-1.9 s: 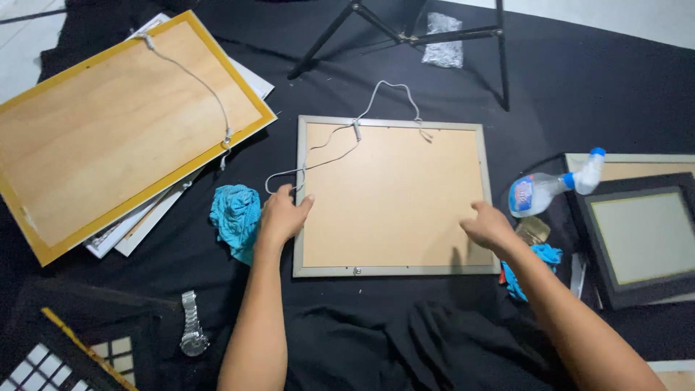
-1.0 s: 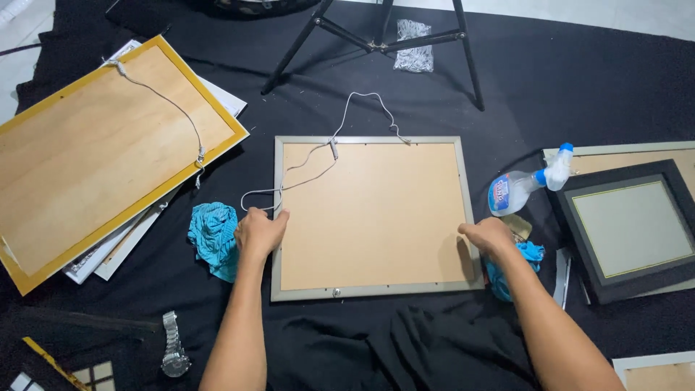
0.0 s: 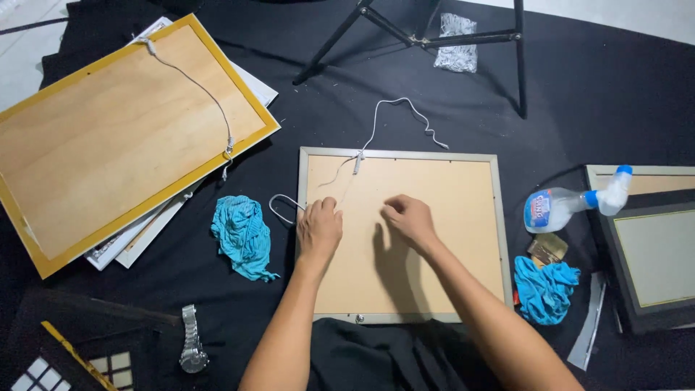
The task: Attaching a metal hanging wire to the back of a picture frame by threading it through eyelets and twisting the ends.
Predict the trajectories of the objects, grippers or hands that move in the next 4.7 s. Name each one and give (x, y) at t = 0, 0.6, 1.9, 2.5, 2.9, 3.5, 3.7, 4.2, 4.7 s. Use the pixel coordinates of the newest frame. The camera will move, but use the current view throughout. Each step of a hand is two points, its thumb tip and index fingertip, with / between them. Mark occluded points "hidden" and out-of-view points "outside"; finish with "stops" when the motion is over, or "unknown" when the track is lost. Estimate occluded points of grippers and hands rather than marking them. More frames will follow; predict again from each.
silver hanging wire: (357, 165) (357, 162) (364, 155) stops
left hand: (340, 214)/(334, 206) (357, 212)/(352, 217) (354, 183)/(351, 180) (360, 157)/(359, 156) (363, 156)/(360, 155) (355, 154)/(352, 153) (359, 157)/(358, 156) stops
right hand: (384, 208)/(385, 202) (353, 172)/(357, 178) (371, 157)/(371, 153) (367, 150)/(371, 152) (366, 155)/(370, 152) stops

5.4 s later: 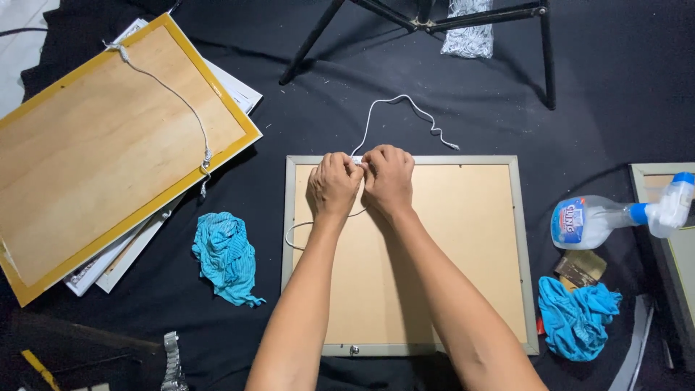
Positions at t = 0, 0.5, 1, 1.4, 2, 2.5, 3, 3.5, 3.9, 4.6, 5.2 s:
silver hanging wire: (357, 161) (360, 159) (357, 159) (356, 160) (358, 159) (356, 164) (352, 175) (353, 180) (354, 219) (359, 200) (373, 213)
left hand: (351, 167)/(347, 166) (352, 165)/(349, 164) (355, 167)/(352, 165) (357, 169)/(350, 169) (355, 167)/(354, 165) (352, 188)/(347, 169) (360, 254)/(347, 242) (345, 233)/(332, 218) (360, 233)/(344, 227) (366, 230)/(364, 230) (363, 231)/(361, 223)
right hand: (363, 162)/(367, 164) (366, 158)/(370, 165) (360, 167)/(364, 164) (361, 166)/(363, 162) (362, 165)/(366, 163) (360, 166)/(369, 170) (365, 169)/(363, 154) (372, 143)/(376, 146) (425, 281)/(419, 282) (353, 181)/(355, 172) (360, 164)/(357, 162)

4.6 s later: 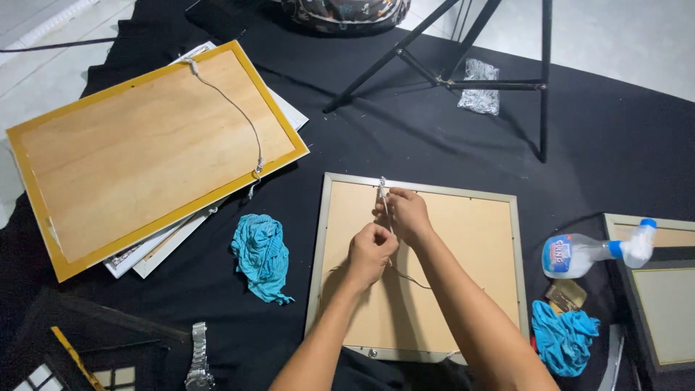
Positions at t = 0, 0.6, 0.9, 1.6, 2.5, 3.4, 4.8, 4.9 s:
silver hanging wire: (388, 215) (397, 229) (401, 230) (402, 236) stops
left hand: (394, 240)/(391, 241) (392, 241)/(388, 235) (396, 252)/(400, 250) (397, 265)/(393, 275) (404, 265)/(405, 273) (404, 265)/(407, 270) (399, 266)/(396, 275) (399, 264)/(395, 272)
right hand: (385, 198)/(384, 192) (385, 187)/(382, 184) (384, 186)/(383, 191) (390, 180)/(390, 185) (372, 196)/(383, 204) (391, 189)/(394, 193) (393, 193)/(397, 192) (372, 196)/(378, 188)

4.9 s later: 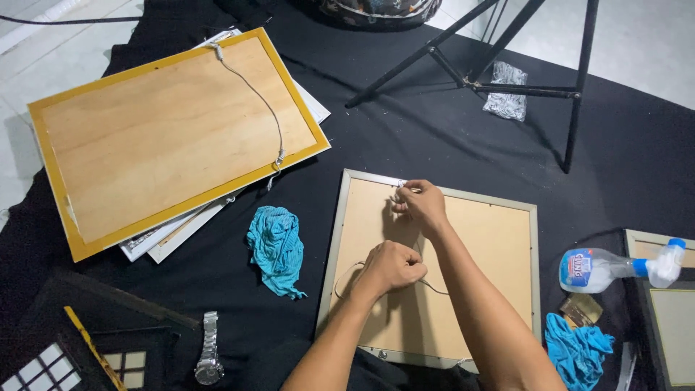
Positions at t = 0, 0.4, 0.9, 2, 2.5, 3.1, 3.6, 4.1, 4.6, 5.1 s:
right hand: (393, 196)/(397, 188) (399, 191)/(398, 186) (405, 183)/(408, 191) (419, 184)/(415, 183) (418, 179)/(422, 170) (397, 198)/(402, 190) (449, 192)/(449, 190) (398, 196)/(400, 181) (401, 191)/(401, 189) (392, 200)/(402, 180)

